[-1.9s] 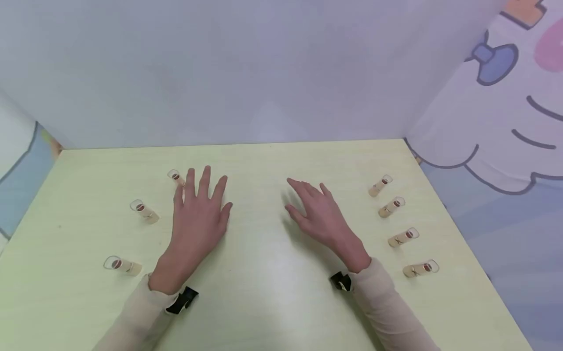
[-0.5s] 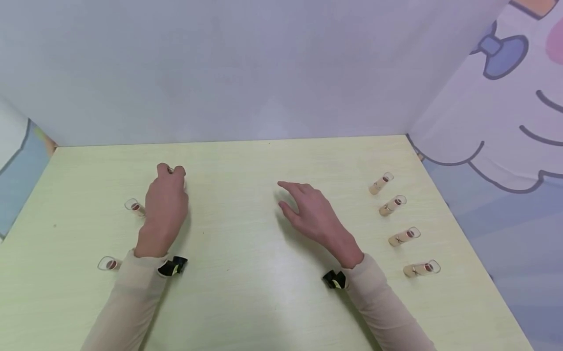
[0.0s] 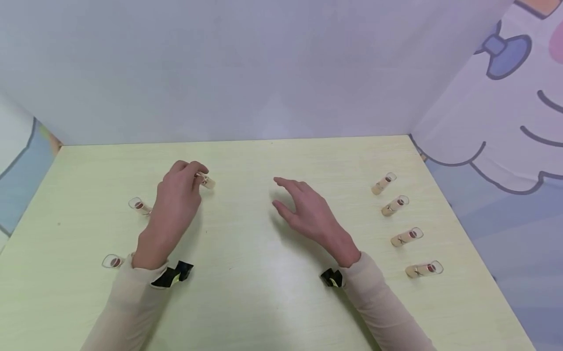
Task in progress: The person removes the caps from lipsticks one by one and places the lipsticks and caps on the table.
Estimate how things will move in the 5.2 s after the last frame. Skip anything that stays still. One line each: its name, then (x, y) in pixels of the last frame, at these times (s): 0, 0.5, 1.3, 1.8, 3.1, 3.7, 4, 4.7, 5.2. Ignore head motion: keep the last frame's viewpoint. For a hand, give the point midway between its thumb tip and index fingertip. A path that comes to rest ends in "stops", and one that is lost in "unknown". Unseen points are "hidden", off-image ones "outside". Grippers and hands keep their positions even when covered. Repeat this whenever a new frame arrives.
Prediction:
gold lipstick: (206, 181) (224, 187) (248, 202) (251, 202) (260, 199) (266, 192) stops
left hand: (200, 176) (219, 184) (241, 202) (244, 202) (227, 195) (231, 201) (229, 204) (232, 212) (233, 211)
right hand: (274, 193) (259, 193) (248, 210) (252, 209) (264, 206) (266, 197) stops

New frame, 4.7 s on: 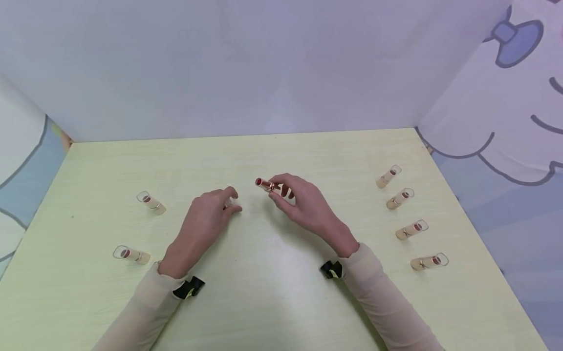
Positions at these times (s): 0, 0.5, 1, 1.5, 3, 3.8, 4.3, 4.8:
gold lipstick: (271, 187) (270, 187) (269, 191) (266, 198) (265, 203) stops
gold lipstick: (155, 205) (155, 205) (155, 205) hidden (158, 207) (193, 191) (233, 197) (255, 201)
clear lipstick cap: (145, 198) (145, 198) (145, 198) hidden hidden (181, 191) (218, 197) (240, 205)
left hand: (237, 206) (237, 205) (234, 199) (189, 189) (152, 201) (190, 191) (227, 197) (250, 206)
right hand: (269, 191) (268, 192) (268, 196) (265, 202) (265, 209) (267, 196) (257, 197) (254, 206)

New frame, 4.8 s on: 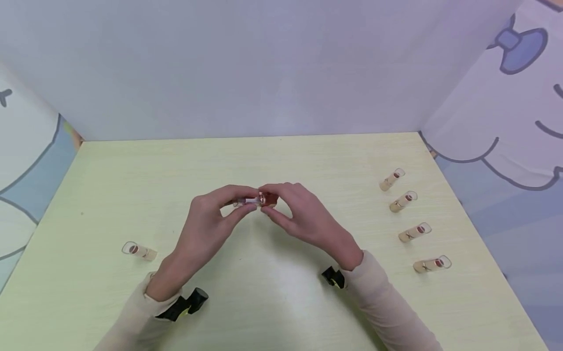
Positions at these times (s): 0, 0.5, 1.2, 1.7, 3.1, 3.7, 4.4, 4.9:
gold lipstick: (261, 199) (267, 205) (273, 221) (275, 222) (290, 215) (295, 210) (299, 205) (297, 203)
clear lipstick cap: (246, 202) (251, 208) (256, 224) (260, 224) (239, 212) (210, 202) hidden hidden
left hand: (256, 204) (260, 212) (266, 228) (268, 230) (244, 217) (219, 204) (225, 207) (227, 207)
right hand: (259, 204) (265, 213) (271, 226) (273, 228) (289, 222) (293, 215) (298, 211) (297, 210)

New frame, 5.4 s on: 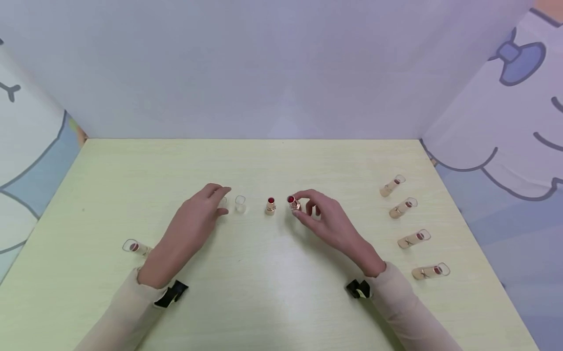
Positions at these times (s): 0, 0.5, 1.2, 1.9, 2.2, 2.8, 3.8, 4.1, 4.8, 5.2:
gold lipstick: (142, 250) (142, 250) (142, 250) (147, 248) (159, 238) (206, 227) (260, 244) (260, 244) (260, 245) (265, 241)
clear lipstick cap: (132, 246) hidden hidden (136, 244) (147, 238) (188, 229) (241, 246) (241, 246) (240, 247) (233, 241)
left hand: (225, 203) (191, 219) (150, 245) (144, 247) (158, 240) (195, 232) (249, 250) (249, 251) (247, 251) (238, 247)
right hand: (293, 209) (293, 208) (292, 211) (293, 208) (297, 207) (291, 217) (258, 251) (258, 252) (258, 254) (265, 251)

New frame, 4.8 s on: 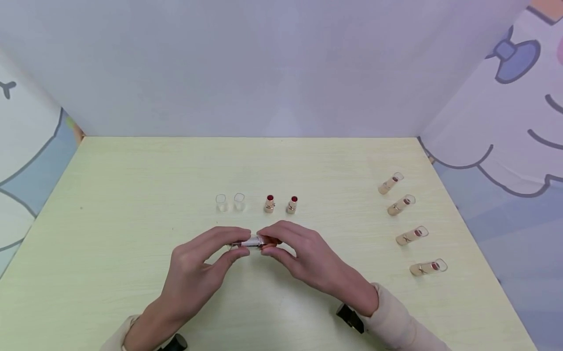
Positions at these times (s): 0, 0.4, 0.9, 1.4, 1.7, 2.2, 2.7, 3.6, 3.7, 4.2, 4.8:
gold lipstick: (260, 242) (265, 238) (272, 236) (283, 229) (294, 221) (307, 208) (310, 202) stops
clear lipstick cap: (241, 244) (234, 238) (226, 233) (227, 231) (227, 231) (225, 232) (222, 232) (218, 231) (216, 230) (203, 221) (183, 209)
left hand: (247, 248) (238, 244) (225, 239) stops
right hand: (258, 251) (265, 248) (272, 246) (283, 236) (292, 226) (306, 213) (307, 207) (306, 208) (306, 207) (314, 205) (344, 193)

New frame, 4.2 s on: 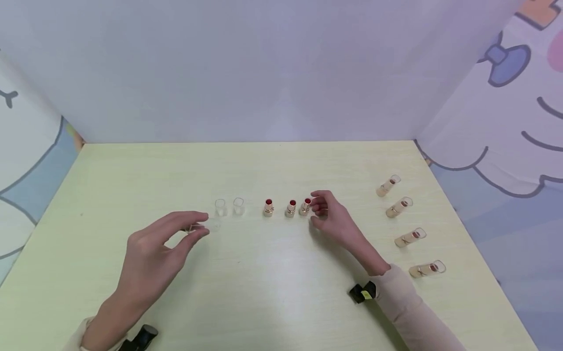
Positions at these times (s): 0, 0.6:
clear lipstick cap: (202, 224) (183, 213)
left hand: (203, 229) (184, 217)
right hand: (312, 208) (343, 196)

